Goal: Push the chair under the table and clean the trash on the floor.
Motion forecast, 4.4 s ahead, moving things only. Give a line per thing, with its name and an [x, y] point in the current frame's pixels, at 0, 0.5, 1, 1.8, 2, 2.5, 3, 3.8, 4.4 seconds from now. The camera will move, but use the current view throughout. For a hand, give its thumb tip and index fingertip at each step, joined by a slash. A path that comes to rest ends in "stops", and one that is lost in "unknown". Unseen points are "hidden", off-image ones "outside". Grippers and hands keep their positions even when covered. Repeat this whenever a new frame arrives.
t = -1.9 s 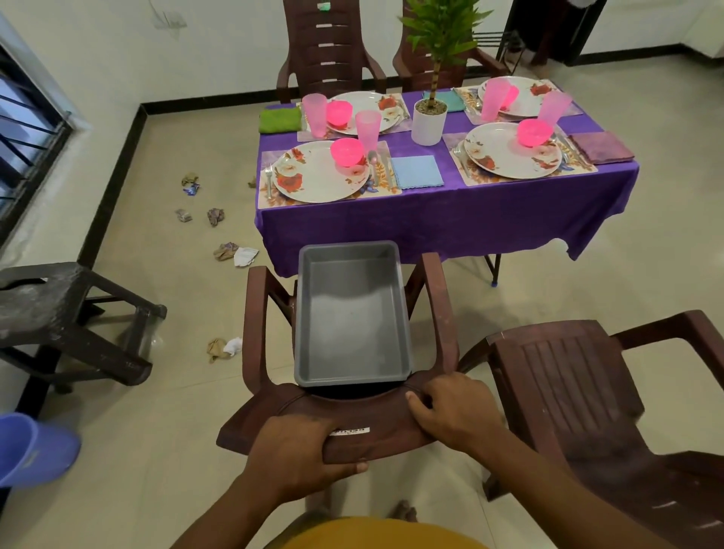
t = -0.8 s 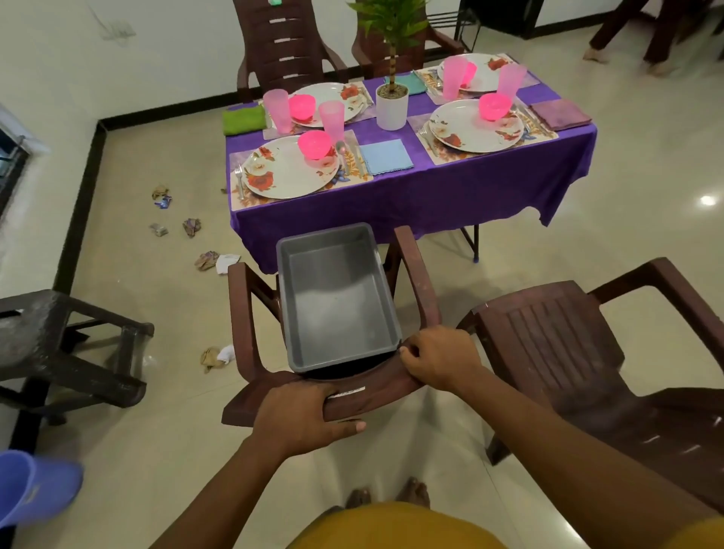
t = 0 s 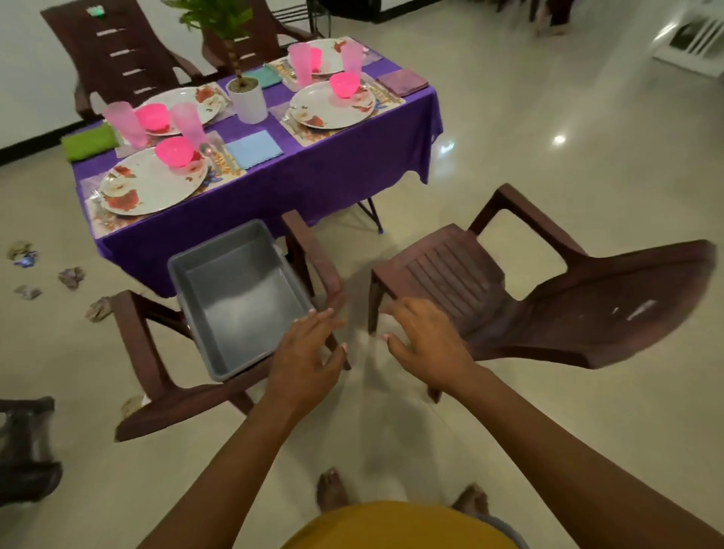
brown plastic armchair: [509, 317] [509, 317] [490, 322] [470, 339] [470, 337] [471, 332] [434, 297] [407, 278] [412, 271]
left hand: [342, 346]/[342, 321] [576, 367]/[569, 348] [611, 321]/[594, 336] [542, 331]/[515, 338] [543, 337]/[513, 350] [572, 325]/[540, 341] [512, 273]/[488, 289] [435, 237]/[411, 254] [494, 192]/[461, 216]
right hand: [385, 333]/[382, 308] [610, 346]/[603, 350] [621, 307]/[643, 319] [624, 262]/[627, 261] [620, 260]/[627, 258] [627, 266]/[627, 257] [567, 224]/[567, 222] [496, 191]/[508, 190] [495, 191]/[485, 197]

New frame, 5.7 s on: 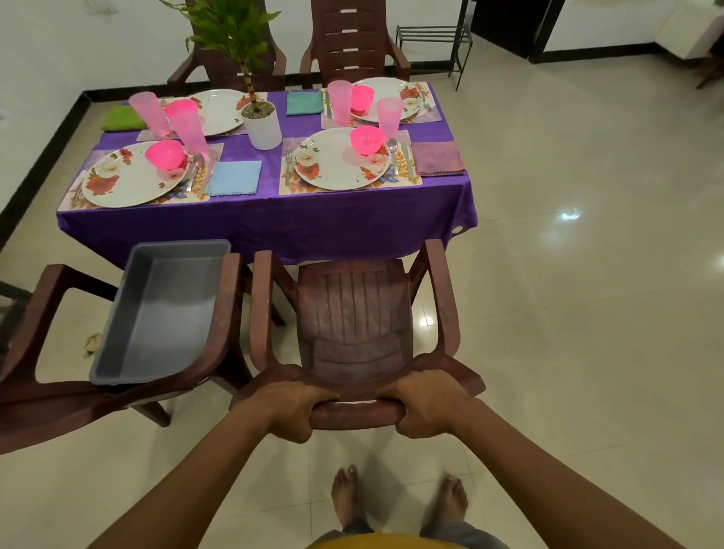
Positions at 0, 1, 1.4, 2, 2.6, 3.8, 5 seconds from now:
brown plastic armchair: [356, 362] [288, 363] [288, 363] [288, 363] hidden hidden hidden
left hand: [303, 429]/[340, 397] [569, 295]/[576, 295] [588, 208]/[587, 223] [557, 126]/[564, 133] [507, 72]/[510, 75] [439, 14]/[439, 25] [408, 59]/[398, 71]
right hand: [396, 417]/[376, 400] [615, 305]/[602, 308] [631, 215]/[620, 221] [599, 128]/[590, 132] [534, 60]/[528, 66] [445, 15]/[441, 20] [404, 51]/[395, 61]

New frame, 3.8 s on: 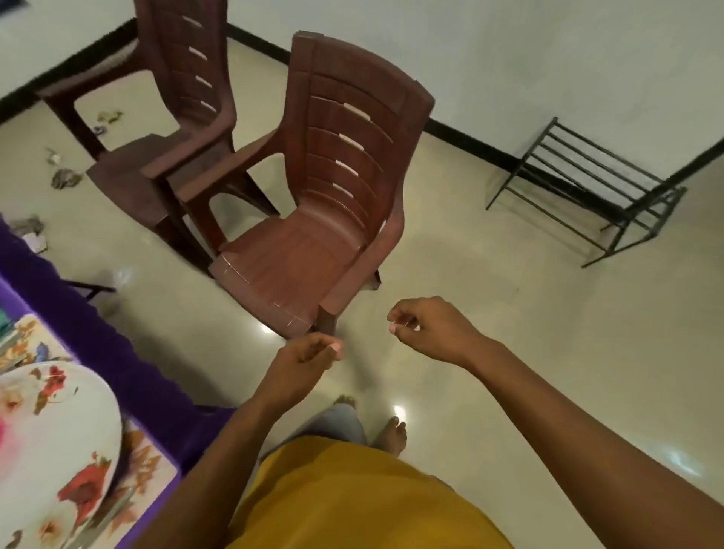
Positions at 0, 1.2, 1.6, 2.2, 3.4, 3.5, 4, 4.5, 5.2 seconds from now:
brown plastic armchair: [322, 221] [328, 209] [327, 214] [328, 218] [296, 279] [297, 279] [288, 266] [288, 266] [290, 259]
left hand: [340, 343]/[342, 351] [373, 275]/[357, 275] [370, 280]/[356, 275] [371, 280]/[357, 275] [322, 373]/[312, 360] [324, 372]/[311, 359] [322, 293]/[313, 293] [340, 159]/[328, 163] [306, 144]/[305, 157]
right hand: [392, 328]/[390, 321] [398, 247]/[382, 245] [397, 246]/[384, 245] [397, 245]/[381, 247] [359, 330]/[342, 326] [361, 333]/[341, 327] [313, 269]/[308, 262] [320, 155]/[321, 151] [295, 123]/[290, 134]

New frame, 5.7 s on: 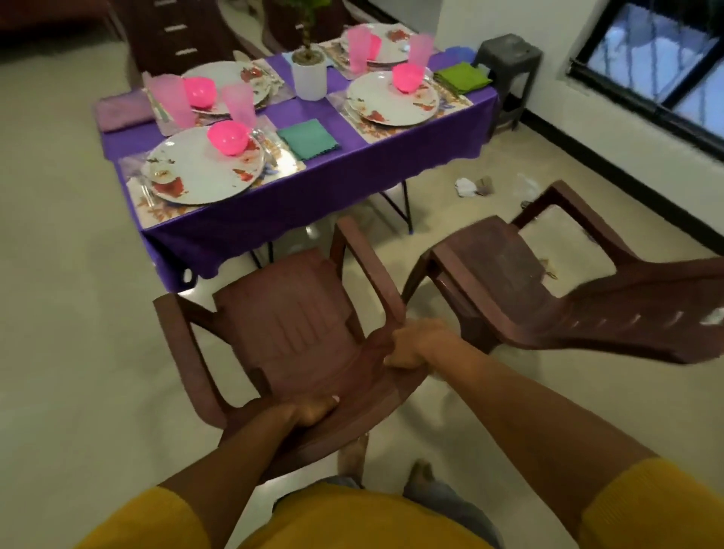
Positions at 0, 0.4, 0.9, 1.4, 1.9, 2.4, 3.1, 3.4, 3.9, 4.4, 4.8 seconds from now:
brown plastic armchair: [322, 374] [316, 365] [327, 359] [317, 349] [327, 333] stops
brown plastic armchair: [554, 311] [554, 311] [554, 311] [554, 311] [554, 311] [554, 311] [551, 311] [540, 323] [518, 335] [517, 324] [523, 322]
left hand: [343, 388]/[322, 392] [276, 408]/[245, 439] [287, 416]/[259, 433] [268, 387]/[245, 411] [370, 312]/[362, 318] [592, 336]/[604, 333] outside outside/[703, 308] [613, 322]/[572, 326] [609, 331]/[576, 347] [599, 329]/[571, 346]
right hand: [386, 353]/[395, 341] [391, 354]/[403, 332] [406, 345]/[417, 321] [388, 330]/[403, 309] [415, 298]/[423, 299] [623, 324]/[620, 327] outside [716, 294]/[712, 294] [683, 284]/[675, 274] [662, 287]/[649, 284] [675, 277]/[662, 267]

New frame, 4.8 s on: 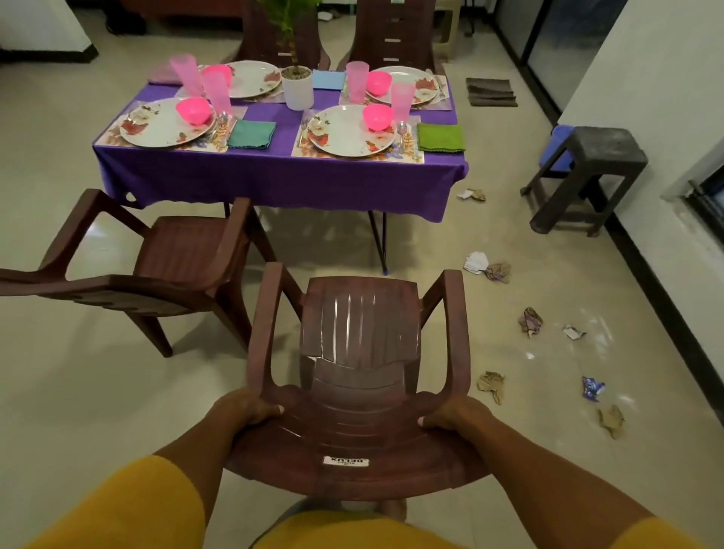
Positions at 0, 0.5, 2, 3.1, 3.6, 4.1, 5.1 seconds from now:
brown plastic armchair: [356, 396] [353, 357] [343, 301] [334, 311] stops
left hand: [282, 406]/[258, 407] [281, 346]/[258, 345] [292, 317]/[331, 291] [359, 273]/[367, 268] [454, 257]/[467, 254] [517, 237]/[530, 233] [525, 119]/[533, 117]
right hand: [418, 420]/[444, 410] [399, 357]/[427, 351] [338, 311]/[336, 295] [376, 277]/[376, 274] [497, 266]/[493, 265] [580, 235]/[577, 233] [573, 115]/[569, 111]

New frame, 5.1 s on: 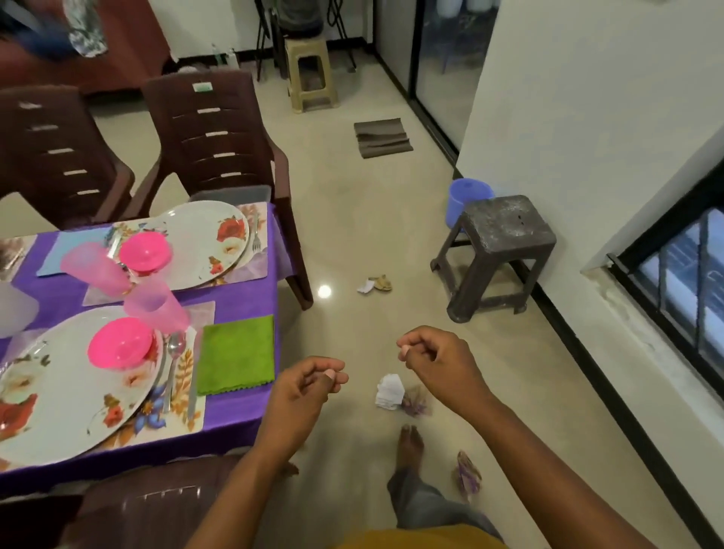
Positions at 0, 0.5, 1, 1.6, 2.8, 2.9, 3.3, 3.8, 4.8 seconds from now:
gray plastic tray: [232, 196] [232, 196] [232, 196] [232, 196] [221, 227] [221, 226] [222, 197] [200, 139] [182, 113]
left hand: [327, 373]/[339, 367] [316, 262]/[322, 258] [265, 184]/[273, 180] [204, 152]/[206, 152] [211, 250]/[212, 272] [210, 251]/[212, 271] [206, 222]/[209, 244] [179, 165]/[178, 188] [195, 136]/[196, 174]
right hand: [408, 349]/[398, 347] [375, 238]/[370, 234] [312, 164]/[308, 163] [241, 136]/[238, 136] [232, 191]/[224, 188] [231, 188]/[224, 186] [224, 160]/[217, 158] [204, 108]/[199, 102] [145, 81]/[125, 74]

